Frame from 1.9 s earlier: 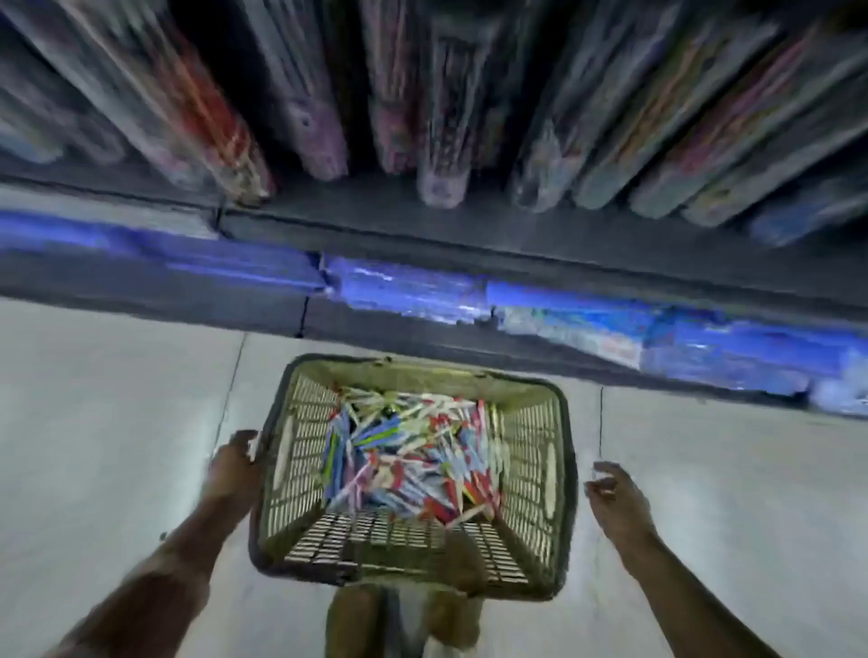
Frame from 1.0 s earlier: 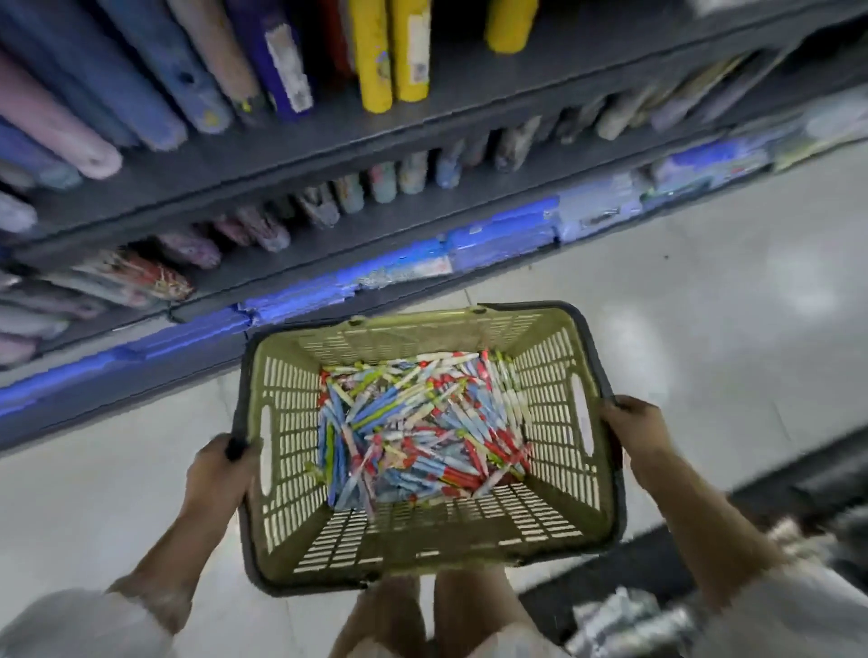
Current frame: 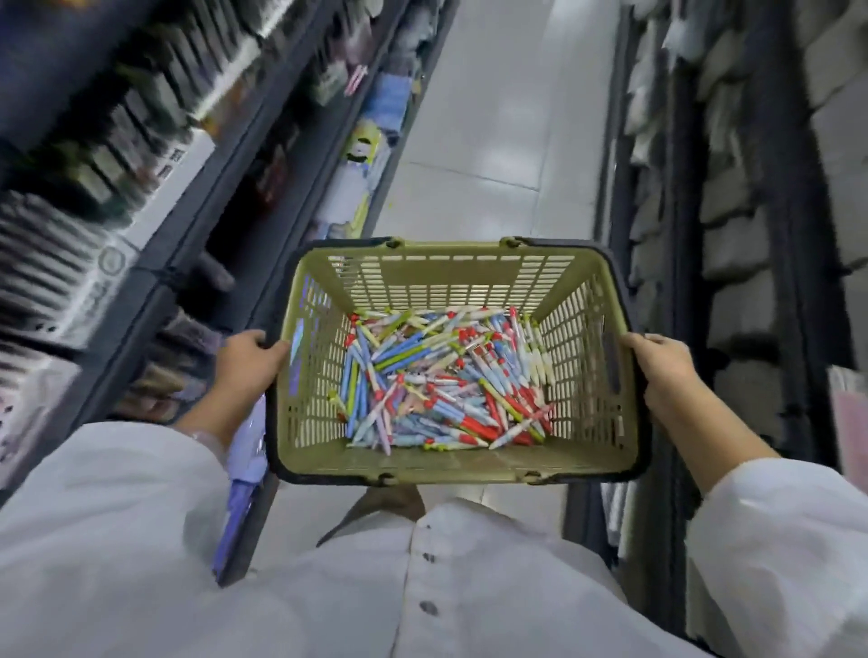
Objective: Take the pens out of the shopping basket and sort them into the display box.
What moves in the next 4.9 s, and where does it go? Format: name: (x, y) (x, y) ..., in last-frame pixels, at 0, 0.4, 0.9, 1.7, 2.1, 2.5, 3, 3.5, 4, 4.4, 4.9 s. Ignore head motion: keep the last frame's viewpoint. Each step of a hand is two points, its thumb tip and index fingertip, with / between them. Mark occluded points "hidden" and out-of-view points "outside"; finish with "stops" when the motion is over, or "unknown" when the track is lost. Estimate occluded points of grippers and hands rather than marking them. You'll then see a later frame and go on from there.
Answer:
green shopping basket: (457, 364) (517, 171) outside outside outside outside outside outside outside outside outside
left hand: (286, 342)/(278, 359) (390, 121)/(384, 127) outside outside outside outside outside outside outside outside outside
right hand: (617, 331)/(611, 340) (667, 168)/(666, 183) outside outside outside outside outside outside outside outside outside

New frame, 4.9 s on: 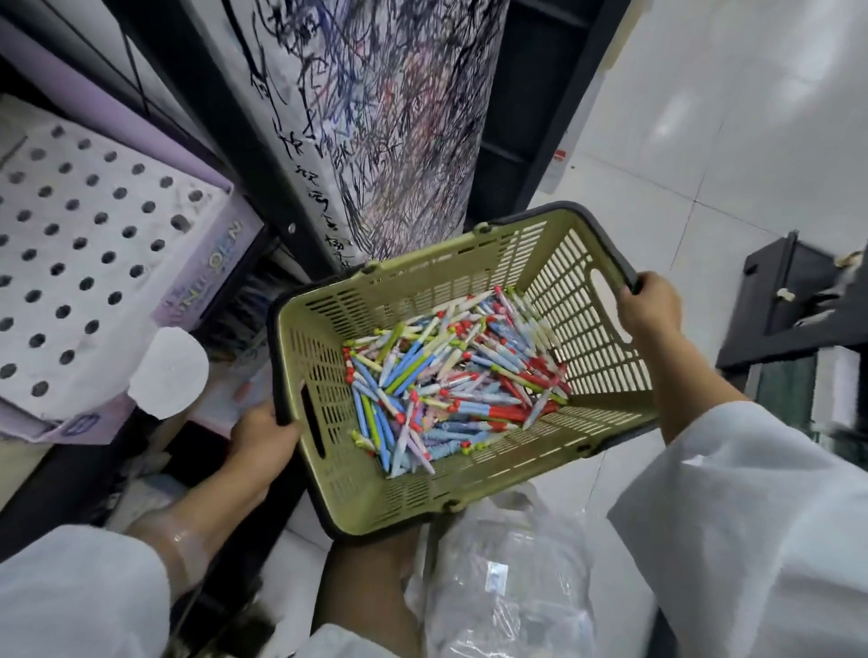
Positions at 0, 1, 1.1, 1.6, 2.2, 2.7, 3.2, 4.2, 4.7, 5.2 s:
red and light-blue ball-top pen: hidden hidden hidden (418, 364) (381, 424) (340, 555) outside outside outside outside
red and light-blue ball-top pen: hidden hidden hidden hidden (383, 469) (332, 563) (267, 647) outside outside outside
green and cream ball-top pen: hidden hidden hidden (382, 304) (320, 395) (261, 495) (162, 601) outside outside outside
pink unicorn pen: hidden hidden hidden (360, 283) (287, 399) (219, 522) outside outside outside outside
light-blue unicorn pen: hidden hidden hidden (384, 393) (377, 487) (323, 556) outside outside outside outside
white pen with red clicker: hidden hidden hidden (372, 278) (299, 384) (234, 495) (114, 652) outside outside outside
left hand: (306, 409)/(305, 397) (378, 403)/(388, 400) (374, 398)/(385, 394) (369, 339)/(361, 317) (376, 421)/(362, 400) (333, 508)/(332, 507) (192, 615)/(229, 600) outside outside outside
right hand: (623, 286)/(628, 284) (463, 402)/(456, 380) (455, 406)/(458, 381) (353, 306)/(350, 311) (291, 422)/(291, 436) (229, 533)/(203, 479) (88, 582)/(112, 594) (150, 610)/(155, 621) (275, 620)/(269, 591) outside

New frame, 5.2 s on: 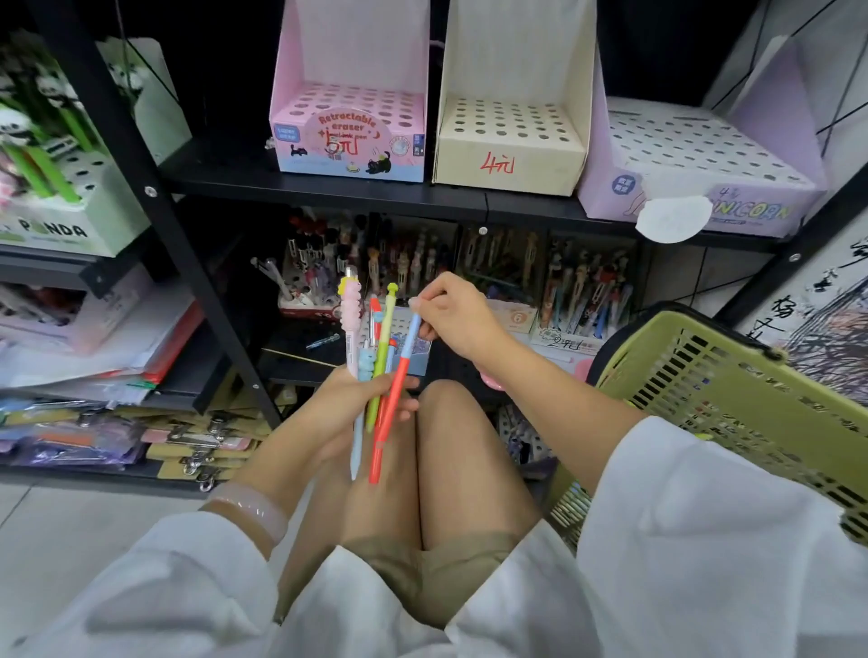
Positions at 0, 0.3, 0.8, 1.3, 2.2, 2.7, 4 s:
red and light-blue ball-top pen: (399, 373) (388, 363) (441, 159) outside (474, 21) (462, 8) (462, 8)
red and light-blue ball-top pen: (381, 421) (368, 409) (403, 249) (389, 100) (387, 107) (392, 102) (483, 31)
green and cream ball-top pen: (381, 355) (366, 340) (398, 142) outside (375, 15) (384, 9) (405, 22)
pink unicorn pen: (351, 319) (329, 303) (345, 100) outside outside outside outside
light-blue unicorn pen: (361, 407) (347, 395) (377, 218) (364, 62) (362, 73) (369, 67) (379, 73)
white pen with red clicker: (373, 323) (358, 303) (380, 99) outside outside outside outside
left hand: (402, 373)/(409, 364) (388, 357)/(393, 358) (422, 183)/(431, 186) (403, 6)/(407, 18) (397, 19)/(404, 32) (408, 11)/(412, 28) (419, 29)/(411, 47)
right hand: (411, 296)/(420, 303) (406, 283)/(410, 288) (451, 145)/(435, 149) outside (474, 25)/(478, 45) outside/(414, 4) outside

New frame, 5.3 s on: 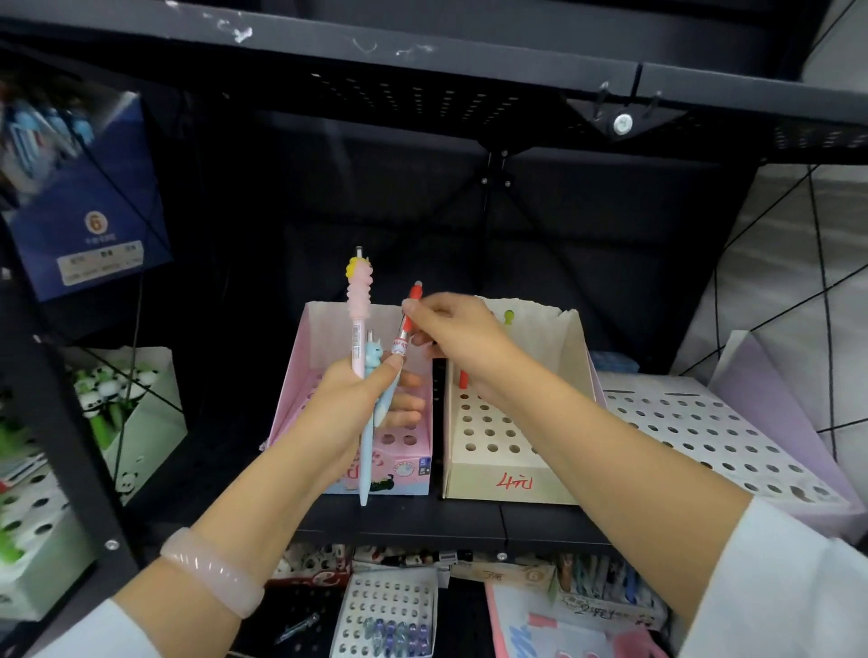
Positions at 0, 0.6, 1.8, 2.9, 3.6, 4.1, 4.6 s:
pink unicorn pen: (358, 308) (214, 339) (443, 328) (582, 330) (673, 351) (657, 365) (655, 368)
light-blue unicorn pen: (369, 414) (226, 449) (546, 328) (602, 367) stops
white pen with red clicker: (400, 346) (331, 339) (322, 344) stops
left hand: (401, 352)/(409, 363) (249, 364)/(262, 375) (448, 353)/(462, 366) (572, 364)/(585, 379) (644, 442)/(640, 421) (636, 444)/(632, 435) (688, 475)/(698, 463)
right hand: (404, 297)/(400, 315) (324, 315)/(333, 323) (580, 286)/(572, 292) (611, 329)/(615, 319) (678, 325)/(680, 327) (657, 343)/(659, 346) (741, 387)/(716, 385)

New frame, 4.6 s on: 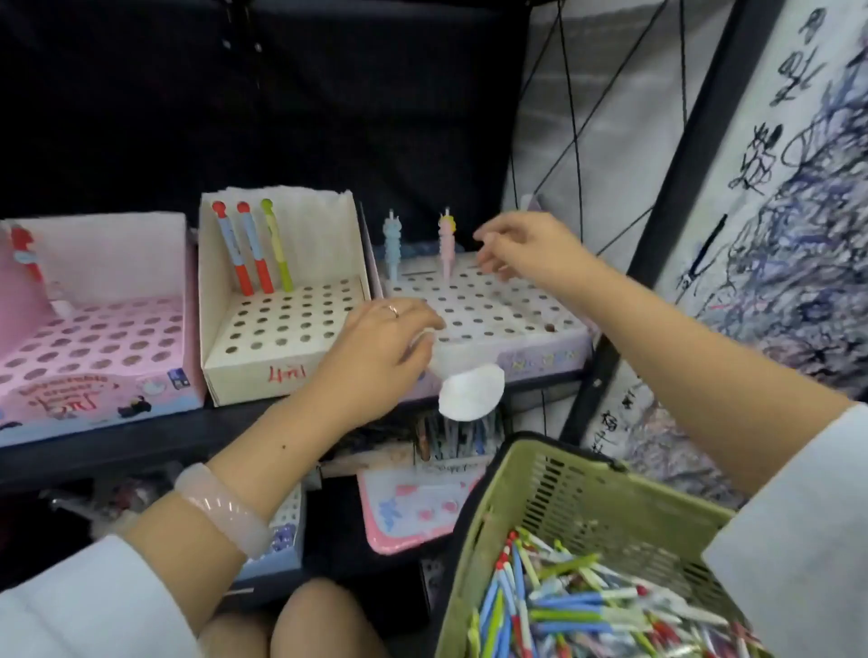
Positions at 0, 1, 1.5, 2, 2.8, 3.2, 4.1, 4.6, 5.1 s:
green and cream ball-top pen: hidden hidden (581, 490) (597, 500) (385, 377) (292, 201) (262, 223) stops
blue and white pen with red ball top: hidden hidden hidden (599, 551) (330, 463) (162, 370) (170, 332) (336, 203) (316, 238)
white pen with red clicker: hidden hidden hidden hidden (329, 395) (142, 318) (138, 266) (158, 256) (161, 261)
green and cream ball-top pen: hidden hidden (621, 563) (522, 521) (317, 433) (138, 343) (133, 299) (155, 286) (157, 295)
pair of blue and white ball-top pens: hidden hidden (601, 576) (566, 542) (295, 452) (125, 364) (123, 308) (138, 294) (140, 300)
left hand: (428, 325)/(445, 313) (519, 539)/(537, 543) (578, 535)/(568, 522) (606, 580)/(608, 554) (351, 446)/(346, 443) (178, 342)/(190, 356) (172, 276)/(193, 298) (182, 271)/(204, 286) (181, 277)/(197, 280)
right hand: (488, 236)/(473, 239) (558, 606)/(545, 570) (582, 515)/(576, 517) (580, 476)/(550, 489) (393, 344)/(377, 361) (308, 157)/(306, 181) (208, 295)/(183, 276) (335, 223)/(338, 219) (318, 226)/(339, 211)

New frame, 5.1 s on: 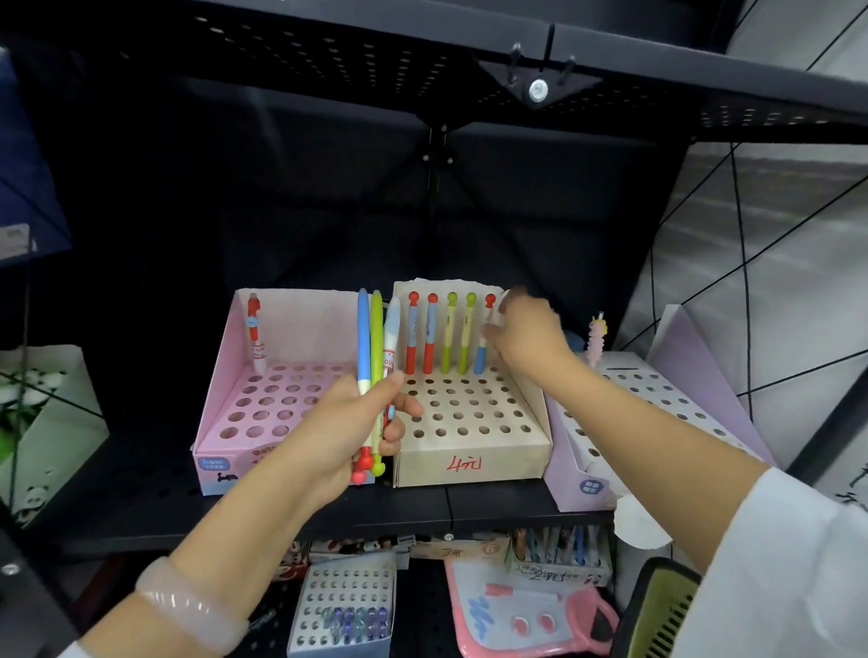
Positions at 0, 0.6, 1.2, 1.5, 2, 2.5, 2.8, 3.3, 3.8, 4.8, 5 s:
white pen with red clicker: (391, 353) (415, 368) (331, 344) (268, 302) (251, 343) stops
green and cream ball-top pen: (377, 381) (374, 383) (286, 377) (163, 374) (173, 399) (222, 377) (315, 379) (503, 288) (459, 331) (446, 330) (447, 337)
pair of blue and white ball-top pens: (364, 384) (360, 385) (268, 374) (142, 377) (155, 405) (188, 384) (286, 382) (385, 381) (380, 395) (350, 394) (354, 392)
left hand: (404, 369)/(407, 370) (397, 363)/(411, 375) (322, 368)/(304, 379) (188, 360)/(176, 370) (191, 387)/(186, 400) (216, 347)/(246, 352) (312, 347)/(333, 354) (398, 363)/(408, 367) (398, 377)/(416, 391) (363, 369)/(386, 381) (368, 368)/(386, 380)
right hand: (492, 323)/(508, 310) (439, 358)/(427, 344) (359, 287)/(342, 285) (288, 250)/(286, 257) (251, 304)/(266, 315) (265, 377)/(225, 358) (331, 375)/(315, 368) (501, 283)/(501, 283) (456, 331)/(462, 338) (445, 333)/(451, 341) (444, 353)/(448, 359)

